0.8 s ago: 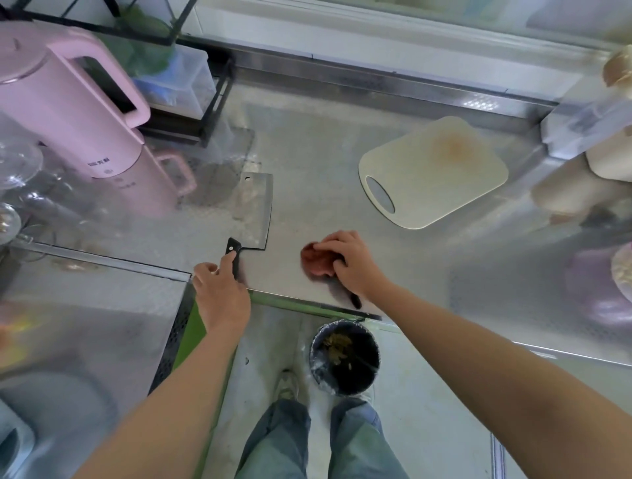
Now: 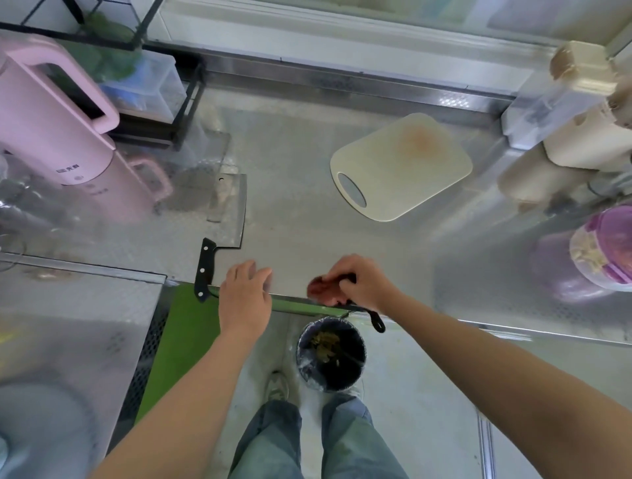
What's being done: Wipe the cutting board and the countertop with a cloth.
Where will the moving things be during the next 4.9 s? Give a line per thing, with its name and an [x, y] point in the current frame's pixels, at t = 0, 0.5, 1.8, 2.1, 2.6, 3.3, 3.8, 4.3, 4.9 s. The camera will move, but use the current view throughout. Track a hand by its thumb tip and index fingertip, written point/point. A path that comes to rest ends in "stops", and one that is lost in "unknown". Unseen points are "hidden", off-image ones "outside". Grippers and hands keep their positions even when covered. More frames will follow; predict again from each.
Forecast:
red cloth with black trim: [328, 290] [336, 347] [344, 319] [339, 330] [339, 344] [399, 409] [411, 426] [398, 464] [358, 438]
left hand: [259, 290]/[267, 274] [280, 299]/[285, 282] [290, 312]/[295, 281] [290, 311]/[297, 302] [322, 349]/[315, 351] [356, 379]/[360, 359] [384, 388]/[380, 385] [409, 403]/[403, 387] [361, 390]/[346, 385]
right hand: [348, 283]/[325, 279] [356, 338]/[333, 331] [357, 326]/[352, 310] [350, 333]/[340, 325] [357, 345]/[360, 339] [390, 379]/[387, 391] [415, 377]/[406, 377] [393, 393]/[393, 399] [361, 375]/[360, 378]

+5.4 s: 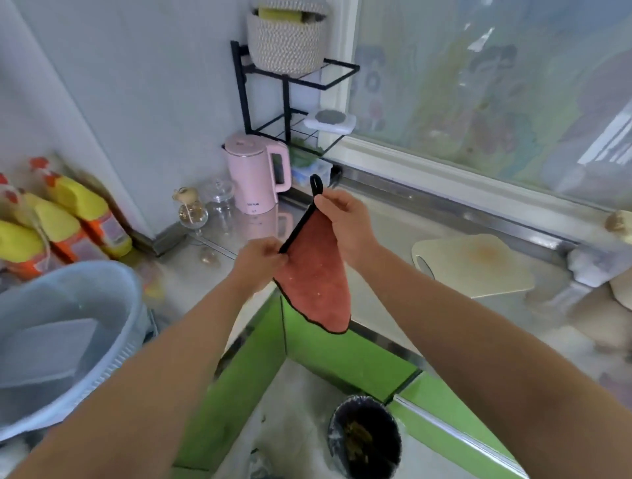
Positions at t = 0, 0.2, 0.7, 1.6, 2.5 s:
red cloth with black trim: [316, 272] [257, 197] [189, 95] outside outside
left hand: [284, 262]/[287, 261] [234, 181]/[235, 190] [149, 50]/[157, 59] outside outside
right hand: [313, 201]/[313, 200] [262, 126]/[265, 125] outside outside outside

